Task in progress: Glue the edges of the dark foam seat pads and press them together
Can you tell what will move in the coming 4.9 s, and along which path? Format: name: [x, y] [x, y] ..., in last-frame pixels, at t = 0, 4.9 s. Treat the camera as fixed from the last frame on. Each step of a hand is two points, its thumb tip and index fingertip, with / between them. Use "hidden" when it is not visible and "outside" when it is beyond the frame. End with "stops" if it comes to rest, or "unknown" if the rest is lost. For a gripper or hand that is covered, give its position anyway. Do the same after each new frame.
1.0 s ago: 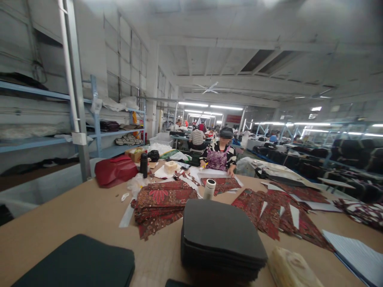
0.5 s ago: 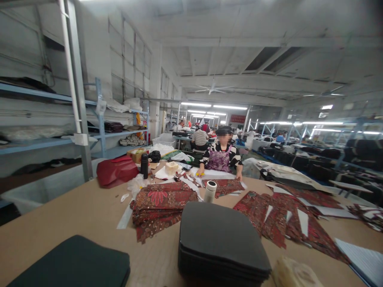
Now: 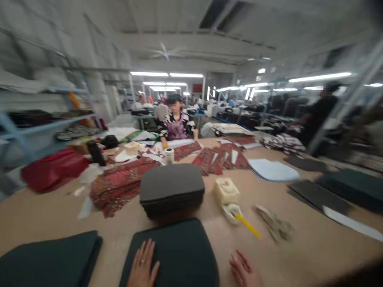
yellow-handled glue brush: [244, 222] [264, 234]
right hand: [229, 250]/[228, 248] [258, 229]/[263, 234]

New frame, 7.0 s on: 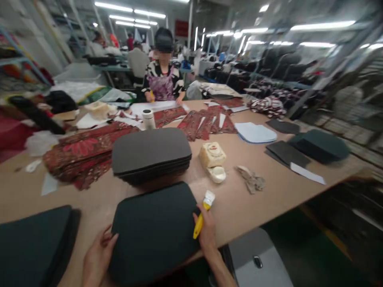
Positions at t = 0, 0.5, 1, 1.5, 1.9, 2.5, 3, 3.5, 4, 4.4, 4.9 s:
yellow-handled glue brush: [203, 214] [202, 216] [200, 206] [202, 210] [236, 188] [113, 144] [108, 141] [108, 129] [121, 122] [157, 117] [184, 117]
dark green seat pad: [156, 234] [155, 233] [153, 228] [153, 234] [137, 215] stops
right hand: [195, 215]/[196, 206] [193, 217]/[195, 208] [192, 210]/[194, 202] [194, 213]/[195, 205] [233, 183]/[230, 175] [98, 149]/[106, 151] [97, 148]/[103, 151] [98, 133]/[106, 136] [115, 123]/[121, 126] [151, 117]/[155, 122] [178, 117]/[180, 121]

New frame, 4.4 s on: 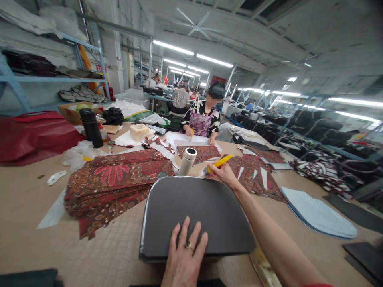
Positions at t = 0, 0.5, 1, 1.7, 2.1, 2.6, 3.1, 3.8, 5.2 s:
yellow-handled glue brush: [216, 165] [249, 175] [255, 188] outside [196, 277] [252, 262] [230, 272] [219, 260] [311, 256]
left hand: [197, 253]/[207, 235] [189, 250]/[210, 234] [190, 244]/[209, 234] [193, 247]/[202, 230] [144, 230]/[160, 208] [145, 231]/[163, 209] [145, 231]/[162, 208] [146, 233]/[162, 208] [194, 253]/[203, 221]
right hand: [209, 164]/[209, 169] [243, 173]/[240, 176] [250, 184]/[246, 189] outside/[304, 280] [177, 272]/[174, 261] [232, 256]/[228, 257] [221, 264]/[213, 269] [206, 254]/[202, 260] [297, 246]/[293, 263]

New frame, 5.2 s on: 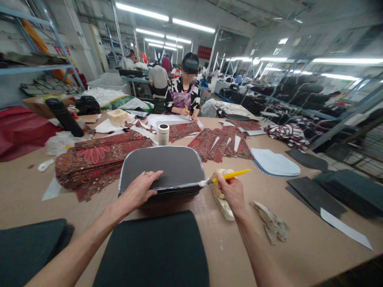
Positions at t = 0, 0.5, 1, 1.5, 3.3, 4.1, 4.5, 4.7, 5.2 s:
yellow-handled glue brush: [224, 177] [249, 180] [231, 160] [277, 267] [220, 273] [218, 273] [219, 269] [219, 267] [216, 264]
dark grey foam seat pad: [163, 168] [163, 168] [172, 176] [162, 162] [160, 266] [160, 263] [158, 260] stops
left hand: [154, 191]/[162, 173] [148, 186]/[161, 173] [107, 170]/[108, 170] outside unknown
right hand: [215, 172]/[217, 184] [243, 175]/[239, 170] [207, 173]/[209, 161] [233, 244]/[242, 227] [207, 284]/[209, 254] [207, 284]/[208, 255] [209, 280]/[208, 253] [212, 280]/[209, 252] [215, 278]/[208, 251]

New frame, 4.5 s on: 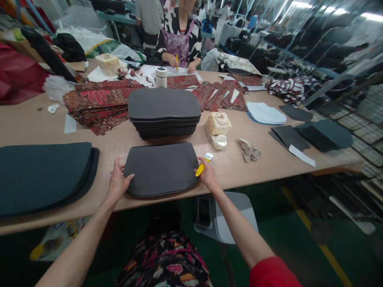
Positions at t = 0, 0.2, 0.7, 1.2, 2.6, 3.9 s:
yellow-handled glue brush: [203, 165] [204, 164] [202, 164] [187, 173] [199, 162] [201, 161]
dark grey foam seat pad: [162, 169] [162, 169] [162, 169] [161, 170] [169, 153] [171, 151]
left hand: [134, 174]/[118, 157] [135, 173]/[118, 157] [135, 173]/[120, 157] [159, 173]/[161, 162] [187, 144]/[185, 145] [186, 144]/[185, 146]
right hand: [197, 170]/[197, 159] [198, 170]/[198, 158] [201, 171]/[197, 159] [181, 176]/[180, 170] [193, 163]/[192, 158] [193, 160]/[192, 158]

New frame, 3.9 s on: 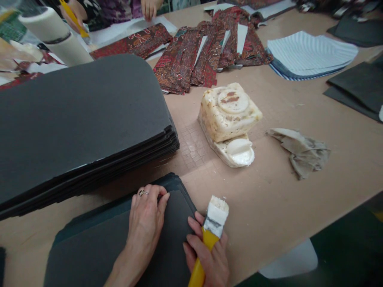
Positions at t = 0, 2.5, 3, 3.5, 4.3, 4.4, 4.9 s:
yellow-handled glue brush: [208, 243] hidden hidden hidden hidden hidden [187, 267]
dark grey foam seat pad: [123, 251] outside outside outside outside outside hidden
left hand: [164, 194]/[165, 198] outside/[38, 278] outside outside unknown

